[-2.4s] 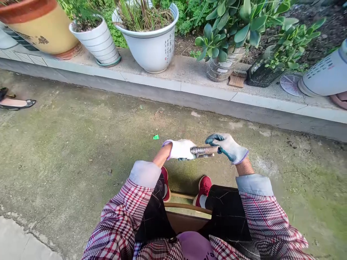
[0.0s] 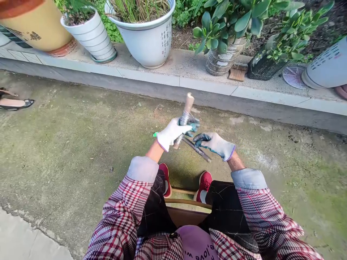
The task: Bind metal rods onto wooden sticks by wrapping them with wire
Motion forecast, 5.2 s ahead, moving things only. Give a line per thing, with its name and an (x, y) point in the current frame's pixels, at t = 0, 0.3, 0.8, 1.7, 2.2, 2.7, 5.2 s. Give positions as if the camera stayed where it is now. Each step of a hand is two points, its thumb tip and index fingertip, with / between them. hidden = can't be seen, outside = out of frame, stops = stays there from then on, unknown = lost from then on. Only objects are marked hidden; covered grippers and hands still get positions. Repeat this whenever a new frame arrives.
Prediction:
wire-wrapped wooden stick: (183, 123) (168, 116) (146, 112) (122, 117) (116, 116) (165, 119) (183, 134)
thin dark rod: (196, 149) (198, 150) (205, 149) (241, 150) (238, 153) (202, 145) (194, 152)
left hand: (194, 127)/(196, 123) (181, 112)/(180, 112) (152, 101)/(151, 102) (126, 106)/(125, 109) (120, 107)/(119, 109) (176, 112)/(175, 112) (188, 139)/(186, 139)
right hand: (197, 145)/(194, 143) (196, 147)/(195, 149) (205, 135)/(199, 146) (249, 127)/(255, 131) (249, 133)/(252, 135) (207, 124)/(204, 122) (192, 146)/(191, 150)

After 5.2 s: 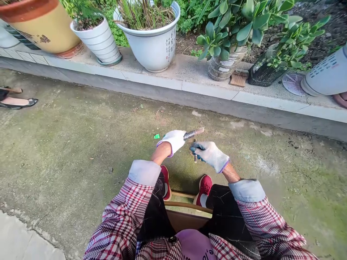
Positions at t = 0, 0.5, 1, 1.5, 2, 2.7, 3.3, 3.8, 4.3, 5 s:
wire-wrapped wooden stick: (184, 136) (187, 137) (191, 137) (196, 138) (197, 137) (196, 137) (196, 139) (196, 141) (196, 144) (187, 131)
thin dark rod: (195, 155) (197, 145) (200, 147) (203, 150) (205, 146) (202, 157) (208, 144) (195, 153) (202, 153) (195, 152)
right hand: (194, 149)/(193, 153) (201, 148)/(201, 152) (205, 145)/(204, 150) (205, 139)/(205, 141) (209, 140)/(206, 139) (207, 136)/(206, 142) (212, 137)/(209, 138) (210, 138)/(208, 141) (207, 140)/(206, 143) (199, 143)/(199, 146)

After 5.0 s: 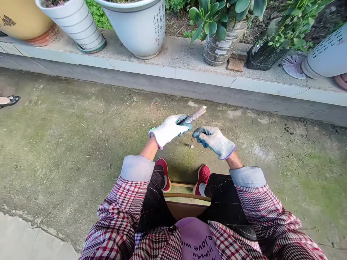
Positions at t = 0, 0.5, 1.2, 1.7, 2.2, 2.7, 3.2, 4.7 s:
wire-wrapped wooden stick: (183, 123) (189, 140) (195, 125) (197, 131) (193, 137) (144, 103) (157, 106) (189, 126)
thin dark rod: (191, 144) (196, 143) (203, 141) (210, 146) (210, 146) (209, 146) (219, 132) (200, 144)
left hand: (191, 130)/(192, 127) (192, 146)/(193, 140) (198, 132)/(196, 130) (200, 139)/(199, 136) (197, 141)/(198, 135) (145, 95)/(146, 95) (163, 104)/(158, 102) (195, 136)/(198, 126)
right hand: (195, 134)/(196, 138) (202, 130)/(201, 133) (205, 131)/(204, 133) (210, 127)/(208, 129) (209, 128)/(208, 130) (217, 126)/(215, 127) (230, 127)/(226, 128) (206, 127)/(204, 128)

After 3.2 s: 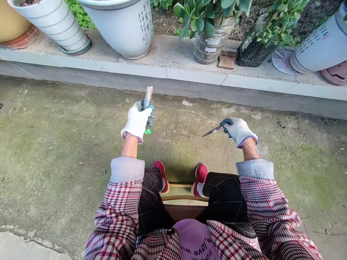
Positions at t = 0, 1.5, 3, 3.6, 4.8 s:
wire-wrapped wooden stick: (147, 108) (182, 128) (184, 132) (183, 139) (170, 113)
thin dark rod: (213, 131) (194, 145) (199, 137) (186, 147) (197, 144)
left hand: (153, 106)/(149, 105) (188, 137)/(191, 127) (188, 139)/(192, 129) (184, 144)/(190, 136) (178, 121)/(181, 111)
right hand: (224, 126)/(220, 126) (198, 127)/(197, 129) (201, 126)/(198, 126) (200, 128)/(198, 129) (191, 130)/(188, 132)

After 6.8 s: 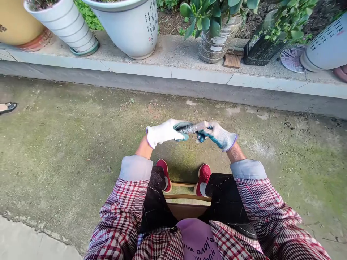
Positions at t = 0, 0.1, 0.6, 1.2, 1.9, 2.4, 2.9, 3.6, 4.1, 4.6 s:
wire-wrapped wooden stick: (183, 130) (181, 124) (139, 104) (132, 107) (177, 127) (174, 119) (181, 120) (181, 127) (183, 121) (187, 130)
thin dark rod: (195, 137) (195, 143) (211, 143) (222, 142) (206, 139) (207, 142) (208, 145) hidden hidden (194, 142)
left hand: (186, 137)/(191, 127) (187, 130)/(190, 119) (139, 92)/(142, 90) (133, 99)/(133, 98) (181, 133)/(182, 129) (179, 123)/(179, 119) (188, 126)/(190, 121) (185, 132)/(188, 128) (189, 129)/(191, 124) (191, 138)/(193, 131)
right hand: (196, 130)/(196, 133) (197, 130)/(195, 134) (205, 137)/(202, 138) (224, 133)/(221, 127) (201, 128)/(198, 130) (195, 137)/(192, 139) (201, 134)/(197, 134) (196, 138)/(193, 140) (203, 131)/(199, 131) (203, 129)/(202, 130)

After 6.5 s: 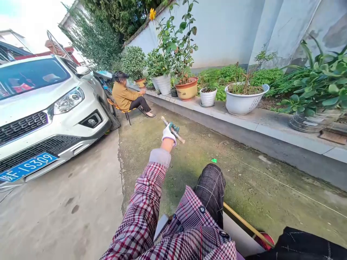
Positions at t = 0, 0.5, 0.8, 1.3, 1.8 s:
wire-wrapped wooden stick: (173, 130) (193, 135) (216, 145) (259, 153) (251, 161)
left hand: (172, 121)/(171, 125) (195, 127)/(193, 128) (224, 137)/(221, 136) (272, 154)/(271, 151) (251, 166)/(255, 162)

